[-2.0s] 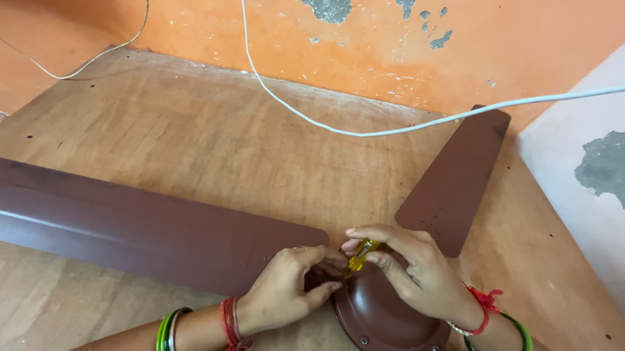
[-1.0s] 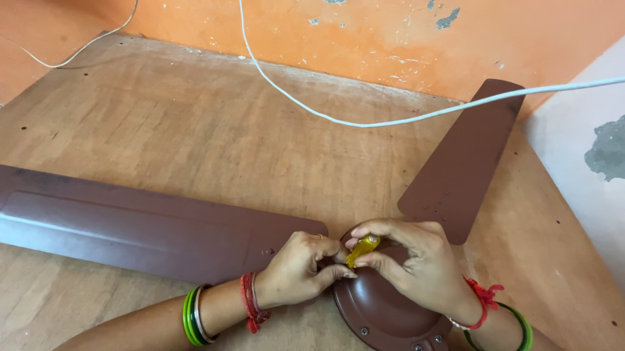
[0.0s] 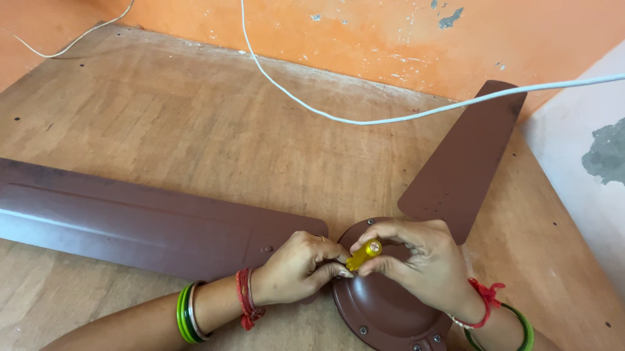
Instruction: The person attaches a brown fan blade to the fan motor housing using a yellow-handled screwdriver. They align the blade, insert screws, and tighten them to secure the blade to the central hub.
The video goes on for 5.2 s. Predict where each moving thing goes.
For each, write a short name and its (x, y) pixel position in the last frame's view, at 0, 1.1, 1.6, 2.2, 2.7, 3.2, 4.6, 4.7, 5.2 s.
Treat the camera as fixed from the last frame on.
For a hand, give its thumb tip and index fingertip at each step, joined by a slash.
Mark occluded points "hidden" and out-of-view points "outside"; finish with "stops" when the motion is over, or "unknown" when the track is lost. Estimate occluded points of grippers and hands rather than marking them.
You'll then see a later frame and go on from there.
right hand: (361, 266)/(359, 239) (368, 263)/(348, 230) (368, 260)/(345, 227) (359, 269)/(362, 242) (361, 258)/(359, 228) (361, 265)/(358, 233) (362, 264)/(356, 238) (361, 266)/(358, 241) (366, 261)/(352, 231)

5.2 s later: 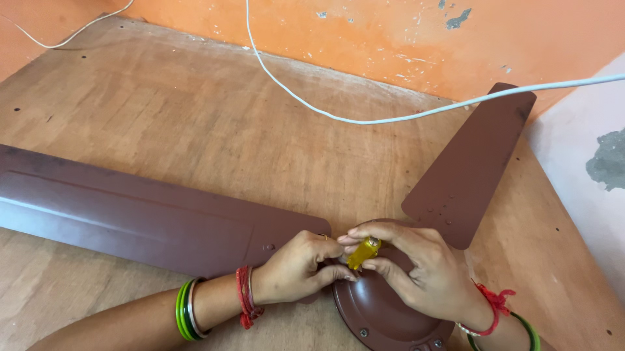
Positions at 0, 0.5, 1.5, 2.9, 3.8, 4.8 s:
left hand: (353, 276)/(343, 272) (350, 274)/(357, 267) (353, 280)/(350, 272) (353, 280)/(355, 272) (353, 283)/(350, 272) (355, 283)/(346, 273)
right hand: (369, 261)/(355, 231) (361, 264)/(360, 241) (360, 269)/(360, 230) (367, 280)/(361, 239) (362, 284)/(349, 240) (375, 267)/(372, 244)

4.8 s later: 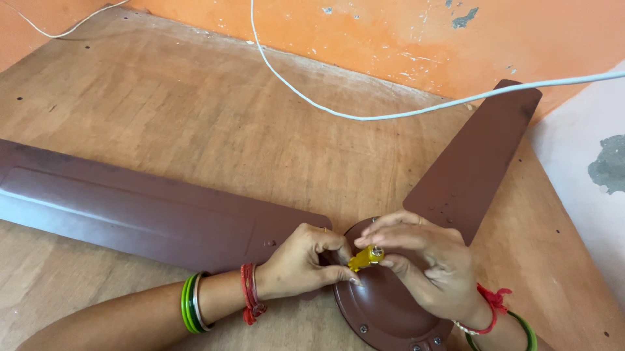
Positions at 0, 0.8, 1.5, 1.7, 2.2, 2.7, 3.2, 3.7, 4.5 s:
right hand: (379, 266)/(377, 242) (375, 277)/(377, 245) (380, 267)/(372, 235) (381, 256)/(373, 240) (387, 264)/(380, 242) (383, 283)/(379, 245) (381, 258)/(375, 250) (387, 277)/(380, 256) (380, 281)/(378, 256)

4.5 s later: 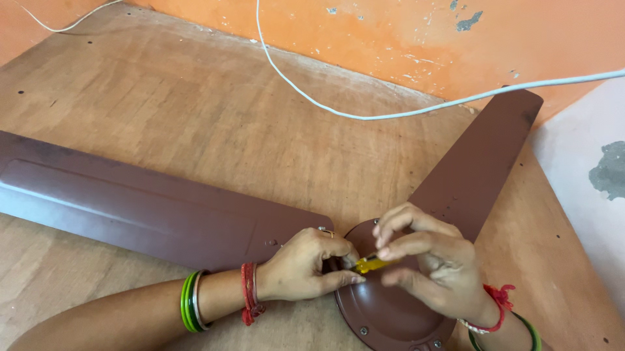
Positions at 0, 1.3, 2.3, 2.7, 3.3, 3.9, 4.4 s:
yellow-handled screwdriver: (371, 262) (372, 250) (365, 244) (374, 222) (377, 220) (382, 238) (382, 244)
left hand: (357, 284)/(356, 270) (355, 275)/(358, 267) (354, 262)/(351, 262) (358, 239)/(366, 237) (363, 243)/(364, 247) (364, 261)/(363, 261) (365, 265)/(363, 260)
right hand: (383, 283)/(381, 258) (379, 256)/(381, 230) (368, 253)/(366, 222) (378, 224)/(373, 201) (382, 221)/(383, 189) (399, 243)/(392, 207) (392, 250)/(393, 227)

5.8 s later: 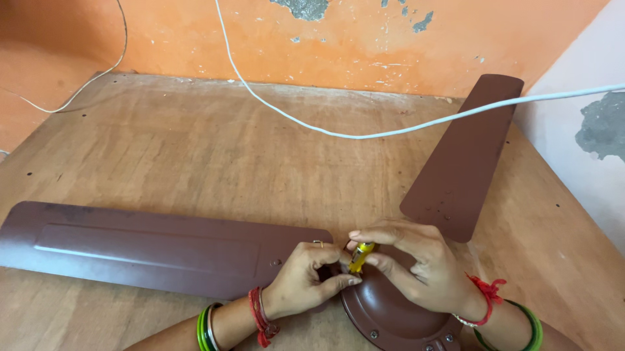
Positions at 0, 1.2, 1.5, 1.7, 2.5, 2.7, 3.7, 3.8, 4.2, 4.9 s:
right hand: (368, 259)/(355, 234) (371, 258)/(361, 237) (370, 258)/(362, 239) (374, 259)/(366, 246) (375, 270)/(367, 254) (372, 259)/(364, 249) (372, 268)/(371, 250) (375, 257)/(371, 247) stops

